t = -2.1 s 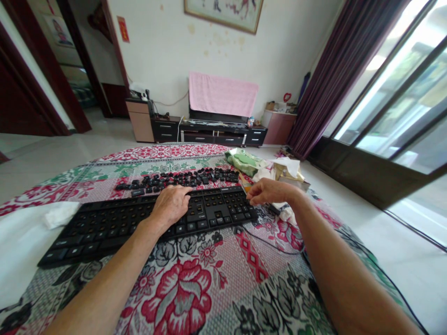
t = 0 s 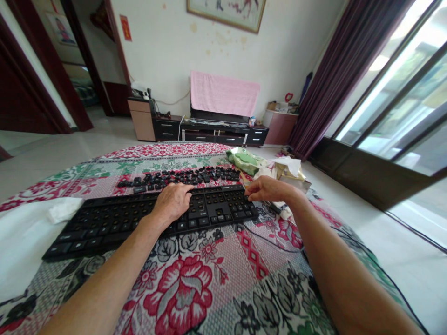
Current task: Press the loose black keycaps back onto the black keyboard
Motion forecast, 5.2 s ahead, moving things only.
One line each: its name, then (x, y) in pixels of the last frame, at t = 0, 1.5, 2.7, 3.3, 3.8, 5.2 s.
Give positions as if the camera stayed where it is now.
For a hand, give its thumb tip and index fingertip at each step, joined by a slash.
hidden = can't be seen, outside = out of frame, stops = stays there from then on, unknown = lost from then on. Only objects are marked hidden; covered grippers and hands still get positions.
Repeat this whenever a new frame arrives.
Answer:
left hand: (191, 194)/(194, 188) (190, 194)/(193, 188) (185, 199)/(191, 192) stops

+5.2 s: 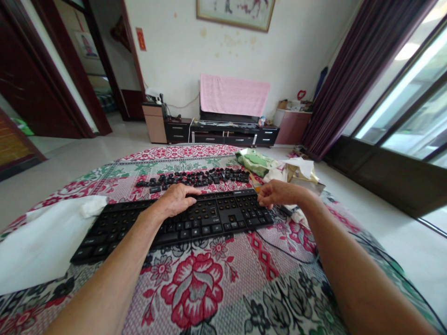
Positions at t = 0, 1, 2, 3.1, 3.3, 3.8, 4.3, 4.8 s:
left hand: (195, 200)/(201, 194) (195, 200)/(201, 193) (195, 200)/(202, 199) (153, 192)/(160, 193) stops

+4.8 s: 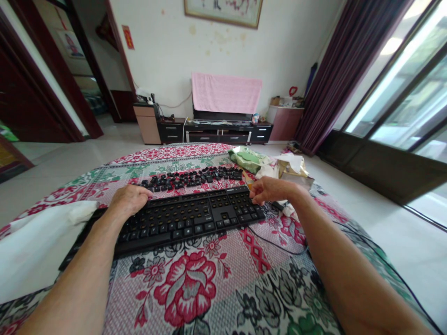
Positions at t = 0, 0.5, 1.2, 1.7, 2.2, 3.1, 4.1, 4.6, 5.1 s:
left hand: (147, 195)/(150, 196) (148, 195)/(152, 195) (176, 198)/(178, 196) stops

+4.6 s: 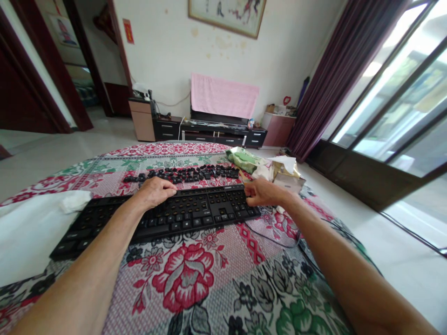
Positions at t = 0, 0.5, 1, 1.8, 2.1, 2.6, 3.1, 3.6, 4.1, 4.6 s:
right hand: (250, 200)/(250, 200) (251, 201)/(246, 200) (252, 199)/(245, 200) (261, 194)/(260, 197) (255, 185)/(250, 178) (255, 184)/(249, 175) (249, 182)/(250, 191) (253, 194)/(249, 194) (249, 192)/(251, 199) (249, 187)/(250, 197)

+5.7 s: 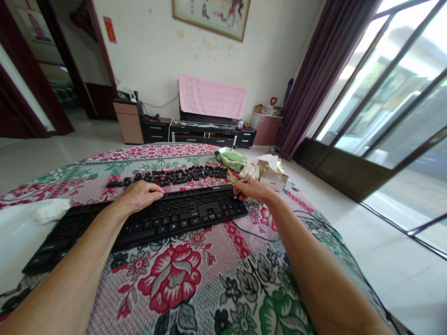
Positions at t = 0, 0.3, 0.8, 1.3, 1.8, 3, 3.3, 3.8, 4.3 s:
small thin black and silver tool: (244, 182) (239, 184) (237, 179) (251, 176) hidden hidden hidden hidden hidden
left hand: (162, 194)/(162, 194) (162, 195)/(162, 195) (162, 195)/(163, 195) (162, 195)/(163, 195) (161, 195)/(164, 195) (127, 185)/(128, 187) (143, 188)/(143, 190) (148, 188)/(149, 191) (148, 188)/(149, 190)
right hand: (235, 188)/(237, 195) (230, 188)/(237, 197) (228, 181)/(234, 187) (248, 178)/(250, 179) (254, 194)/(255, 195) (235, 182)/(230, 187) (232, 182)/(233, 190) (228, 177)/(225, 174) (227, 178)/(227, 177)

